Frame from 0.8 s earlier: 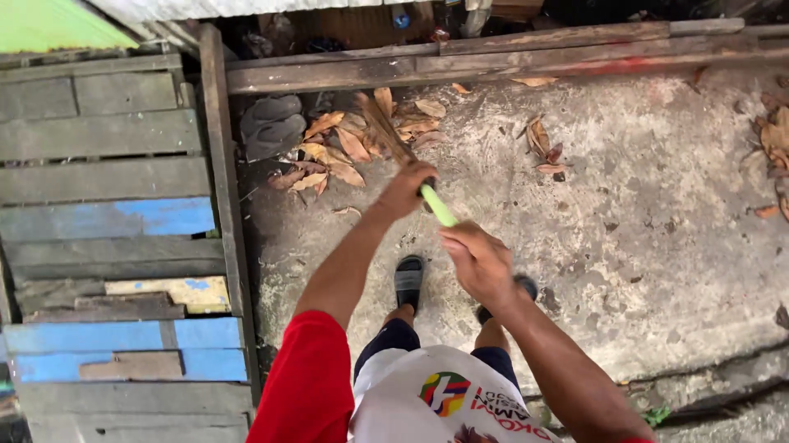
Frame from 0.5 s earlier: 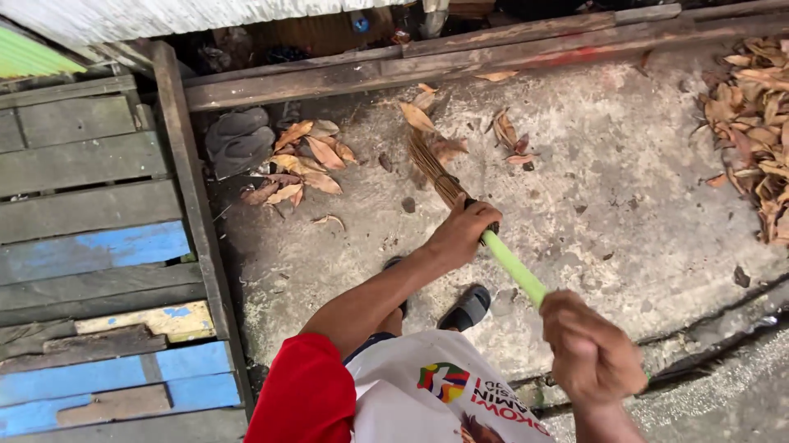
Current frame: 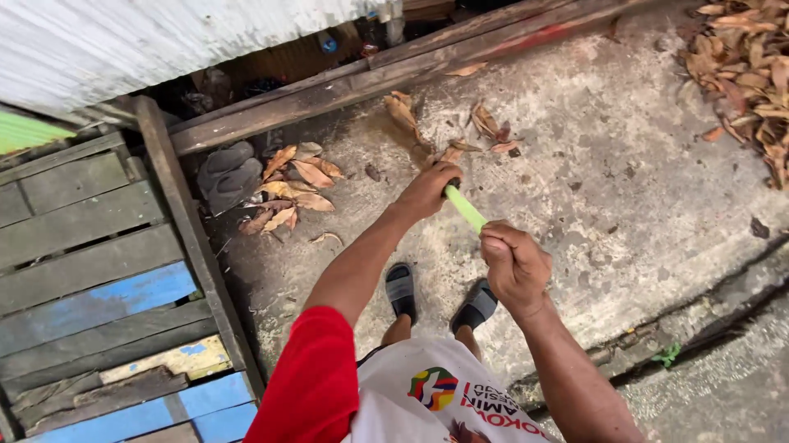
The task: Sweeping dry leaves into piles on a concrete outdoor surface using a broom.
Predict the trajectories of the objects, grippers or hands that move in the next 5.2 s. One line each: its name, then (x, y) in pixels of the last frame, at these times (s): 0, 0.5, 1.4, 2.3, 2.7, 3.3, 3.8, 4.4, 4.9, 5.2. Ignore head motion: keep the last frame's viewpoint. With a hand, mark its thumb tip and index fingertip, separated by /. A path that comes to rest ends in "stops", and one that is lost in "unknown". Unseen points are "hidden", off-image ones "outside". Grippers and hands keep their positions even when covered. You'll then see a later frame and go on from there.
stick broom with green handle: (450, 192) (470, 222) (450, 252) (486, 267) (532, 259) (579, 243) (572, 243) (567, 216) (659, 234) (553, 195)
small cluster of dry brown leaves: (425, 129) (491, 131) (527, 202) (527, 202) (525, 191) (506, 147) (505, 142) (489, 150) (457, 145) (465, 151)
left hand: (449, 193)/(462, 181) (458, 224)/(479, 211) (441, 253)/(451, 234) (485, 269)/(494, 248) (521, 254)/(536, 246) (554, 245)/(575, 225) (551, 248)/(566, 228) (540, 215)/(557, 206) (625, 230)/(651, 224) (527, 202)/(552, 184)
right hand: (490, 237)/(484, 229) (538, 330)/(524, 315) (527, 304)/(517, 297) (560, 301)/(548, 295) (634, 348)/(627, 338) (722, 305)/(703, 293) (661, 295)/(651, 287) (686, 286)/(684, 281) outside (678, 256)/(664, 246)

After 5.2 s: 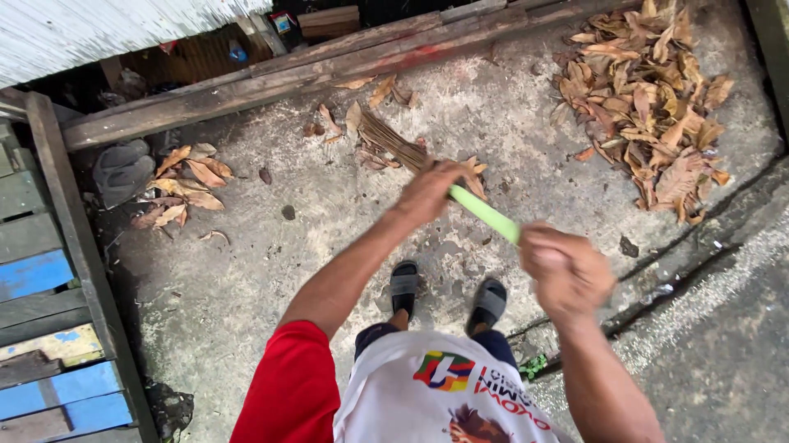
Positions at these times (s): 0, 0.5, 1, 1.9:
stick broom with green handle: (452, 191) (486, 199) (406, 202) (506, 225)
small cluster of dry brown leaves: (376, 145) (396, 125) (367, 126) (457, 140)
left hand: (447, 199)/(467, 182) (472, 206)/(486, 197) (387, 215)/(399, 195) (484, 231)/(499, 221)
right hand: (534, 250)/(526, 240) (550, 242)/(543, 236) (473, 246)/(466, 248) (604, 266)/(599, 256)

